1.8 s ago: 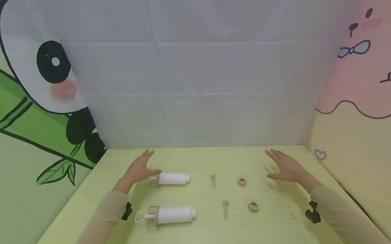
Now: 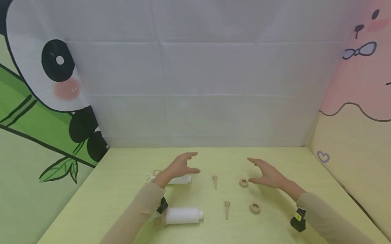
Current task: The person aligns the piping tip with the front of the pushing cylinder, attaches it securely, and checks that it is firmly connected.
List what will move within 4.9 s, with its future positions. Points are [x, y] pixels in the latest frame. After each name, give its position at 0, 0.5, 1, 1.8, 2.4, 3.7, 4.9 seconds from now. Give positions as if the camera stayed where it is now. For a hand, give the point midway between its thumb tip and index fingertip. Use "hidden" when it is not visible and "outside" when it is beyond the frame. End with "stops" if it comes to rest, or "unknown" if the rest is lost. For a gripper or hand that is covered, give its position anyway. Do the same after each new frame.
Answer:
beige coupler ring: [244, 183] [244, 183] [244, 183] [244, 183] [244, 183] [244, 183] [232, 179]
white piping cylinder with beige plunger cap: [180, 216] [180, 216] [180, 216] [196, 210] [197, 206] [195, 208] [184, 210]
left hand: [193, 162] [201, 161] [209, 171] [211, 175] [211, 179] [213, 173] [205, 173]
right hand: [242, 168] [238, 171] [236, 172] [236, 175] [236, 177] [236, 182] [224, 179]

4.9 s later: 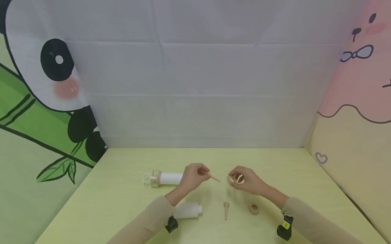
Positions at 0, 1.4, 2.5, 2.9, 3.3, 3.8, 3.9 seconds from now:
slender beige piping tip: [214, 178] [223, 172] [228, 173] stops
beige coupler ring: [231, 180] [224, 173] stops
left hand: [205, 173] [214, 171] [217, 173] stops
right hand: [223, 180] [218, 172] stops

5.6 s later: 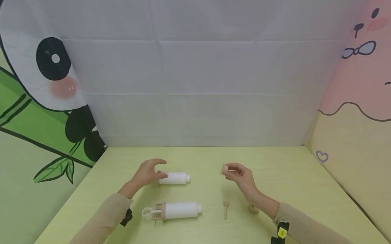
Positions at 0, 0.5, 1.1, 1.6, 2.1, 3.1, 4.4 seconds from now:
white piping cylinder with beige plunger cap: [170, 178] [170, 178] [170, 178] [170, 177] [175, 171] [193, 172] [198, 173]
beige coupler ring: [225, 170] [225, 171] [224, 172] [225, 171] [223, 171] [218, 174] [219, 173]
left hand: [162, 169] [160, 174] [160, 178] [160, 178] [164, 173] [180, 173] [184, 173]
right hand: [219, 168] [220, 169] [219, 170] [220, 170] [218, 170] [212, 173] [214, 173]

